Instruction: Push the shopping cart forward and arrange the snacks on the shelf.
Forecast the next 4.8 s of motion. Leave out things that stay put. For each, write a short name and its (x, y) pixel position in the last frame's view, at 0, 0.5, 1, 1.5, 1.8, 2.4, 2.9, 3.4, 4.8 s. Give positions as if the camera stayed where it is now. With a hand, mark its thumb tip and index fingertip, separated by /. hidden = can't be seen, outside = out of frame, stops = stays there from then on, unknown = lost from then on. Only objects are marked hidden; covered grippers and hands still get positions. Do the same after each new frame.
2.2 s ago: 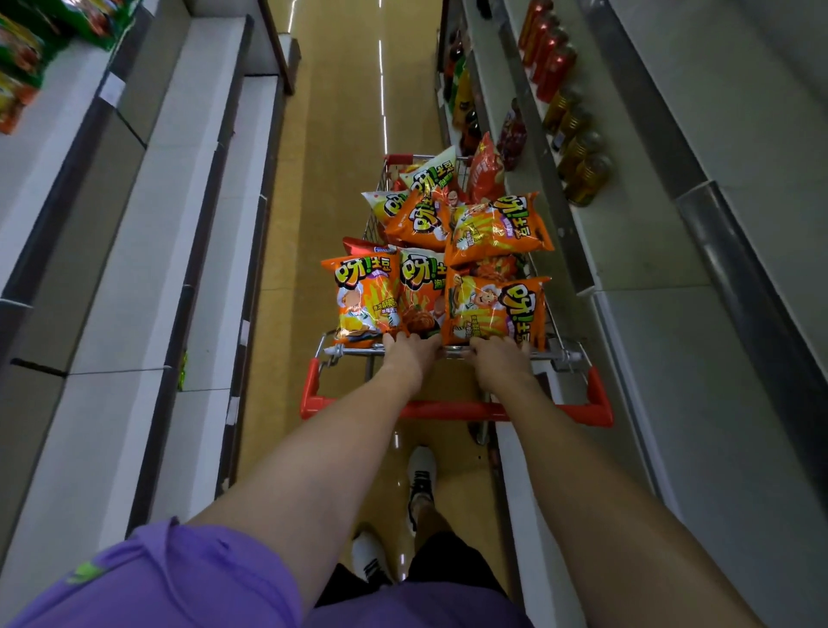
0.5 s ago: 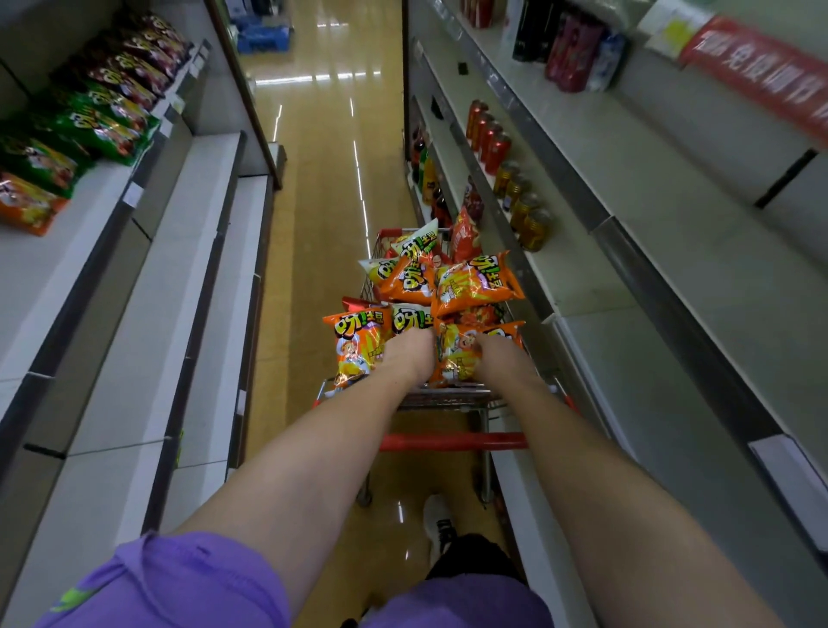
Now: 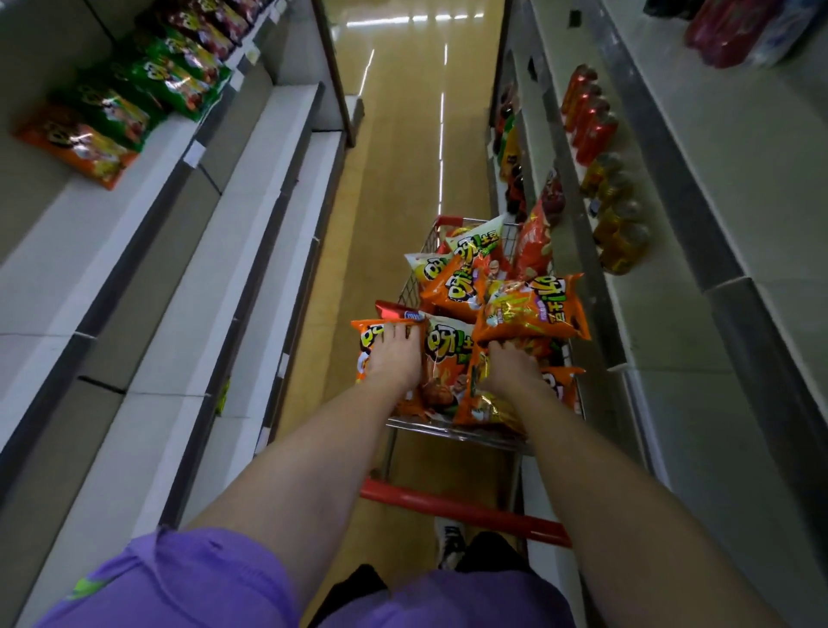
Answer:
orange potato snack bag: (375, 347) (378, 348) (345, 338) (136, 417) (3, 518) outside outside outside (67, 192)
orange potato snack bag: (517, 392) (510, 393) (421, 358) (228, 419) (109, 507) outside outside (31, 337) (131, 153)
left hand: (413, 360)/(411, 324) (407, 381)/(408, 322) (355, 351)/(311, 313) (140, 429)/(69, 392) outside outside outside outside (74, 172)/(22, 156)
right hand: (480, 382)/(492, 347) (479, 384)/(483, 347) (386, 332)/(402, 310) (173, 392)/(185, 354) (46, 478)/(67, 443) outside outside outside (91, 145)/(95, 134)

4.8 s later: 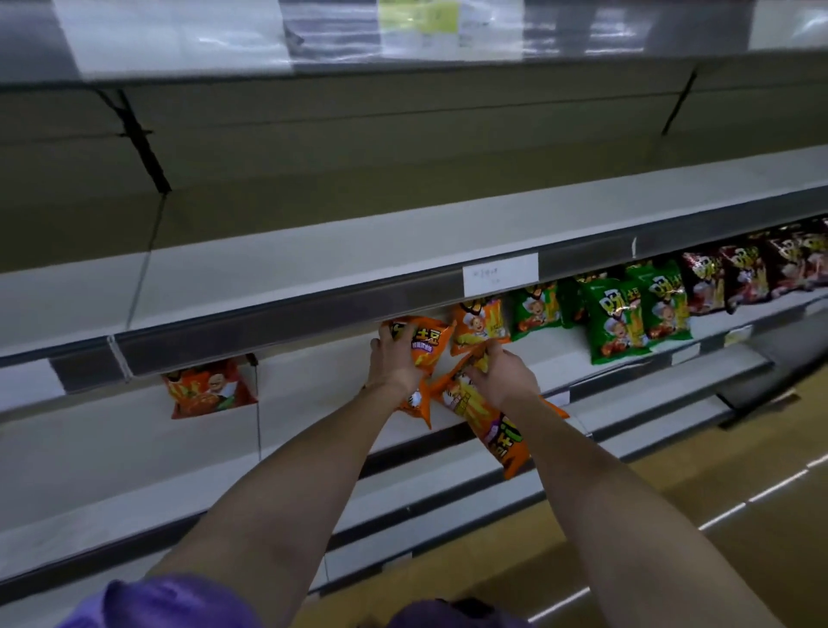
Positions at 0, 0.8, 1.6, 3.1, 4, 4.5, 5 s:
orange potato snack bag: (411, 363) (444, 352) (447, 366) (439, 354) (412, 323) stops
orange potato snack bag: (489, 409) (481, 350) (494, 340) (491, 341) (491, 341) (496, 352) (500, 341)
left hand: (429, 372)/(415, 323) (461, 353)/(433, 322) (463, 363)/(429, 336) (447, 353)/(413, 353) (426, 350)/(398, 335) (458, 352)/(460, 357) (503, 367)/(478, 358)
right hand: (469, 363)/(488, 348) (514, 346)/(505, 314) (502, 319)/(525, 309) (454, 337)/(454, 323) (423, 354)/(426, 335) (482, 314)/(481, 315) (506, 343)/(513, 328)

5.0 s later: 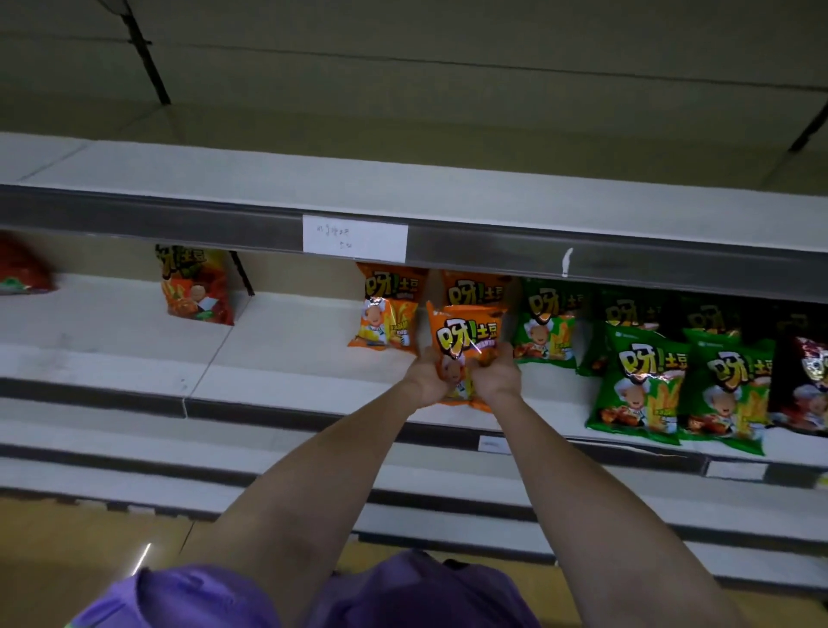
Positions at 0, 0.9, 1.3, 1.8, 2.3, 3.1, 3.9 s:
left hand: (454, 381)/(438, 362) (117, 521)/(128, 509) outside outside outside unknown
right hand: (472, 357)/(493, 345) (158, 488)/(162, 481) outside outside outside outside outside

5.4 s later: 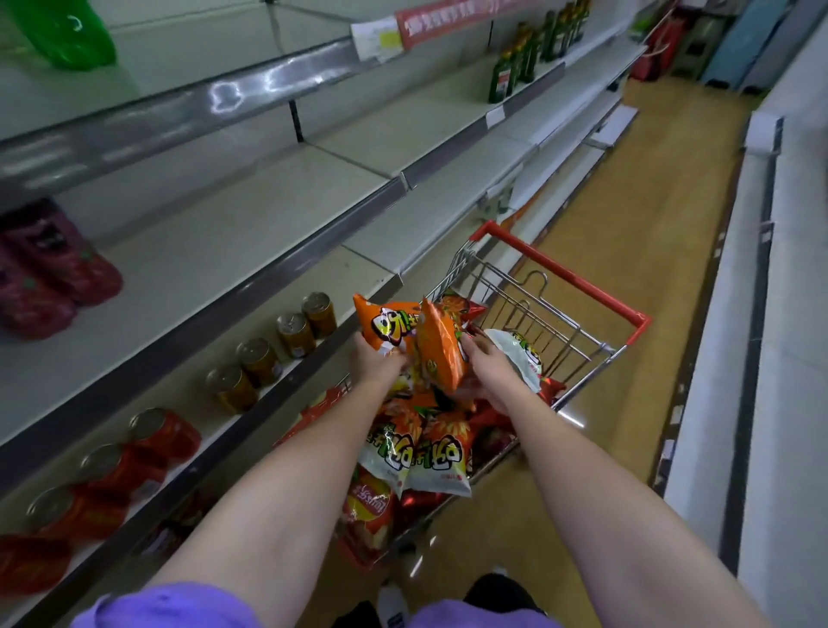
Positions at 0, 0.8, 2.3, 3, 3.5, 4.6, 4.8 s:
orange potato snack bag: (391, 337) (521, 304) outside outside outside outside outside
orange potato snack bag: (440, 347) (570, 346) outside outside outside outside outside
left hand: (413, 356)/(368, 334) (543, 320)/(511, 301) outside outside outside outside outside
right hand: (460, 335)/(469, 339) (598, 323)/(597, 339) outside outside outside outside outside

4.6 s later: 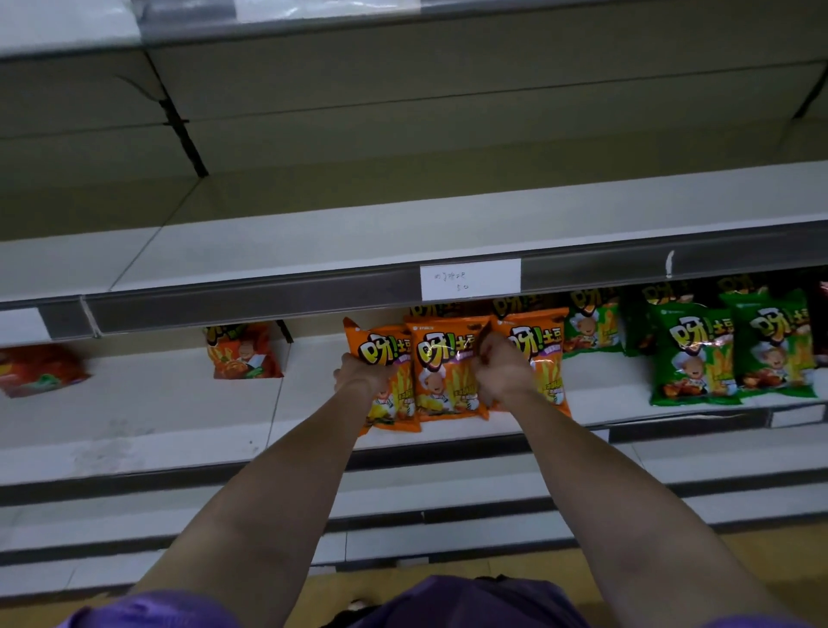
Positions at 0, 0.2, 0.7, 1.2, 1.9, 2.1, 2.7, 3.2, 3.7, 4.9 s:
orange potato snack bag: (384, 375) (386, 374) (385, 376) (362, 373) (344, 368) (350, 356) (356, 341) (354, 347) (367, 346) hidden
left hand: (405, 355)/(364, 363) (407, 357)/(366, 363) (407, 361)/(367, 366) (379, 359)/(345, 364) (344, 379)/(328, 345) (352, 355)/(332, 336) (348, 358)/(353, 350) (331, 350)/(320, 343) (263, 422)/(261, 424) outside
right hand: (476, 359)/(481, 353) (506, 367)/(523, 356) (492, 370)/(512, 358) (426, 367)/(420, 363) (355, 380)/(372, 371) (362, 363)/(381, 352) (361, 362)/(367, 349) (348, 357)/(348, 359) (289, 409)/(293, 403) outside

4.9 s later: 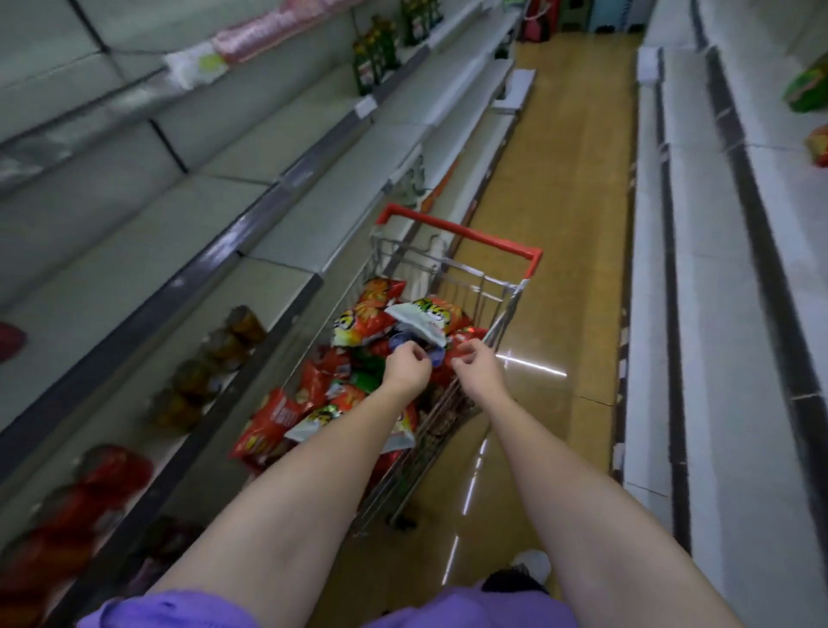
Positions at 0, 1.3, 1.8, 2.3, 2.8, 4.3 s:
red and white snack bag: (431, 319) (408, 308) (344, 353) (310, 389) (310, 375) (304, 338)
left hand: (421, 362)/(426, 365) (410, 318)/(386, 321) (321, 348)/(318, 337) (265, 351)/(258, 384) (286, 348)/(260, 372) (285, 319)/(265, 346)
right hand: (453, 362)/(454, 352) (422, 318)/(416, 307) (343, 334)/(338, 316) (303, 344)/(336, 335) (322, 333)/(336, 350) (330, 322)/(362, 320)

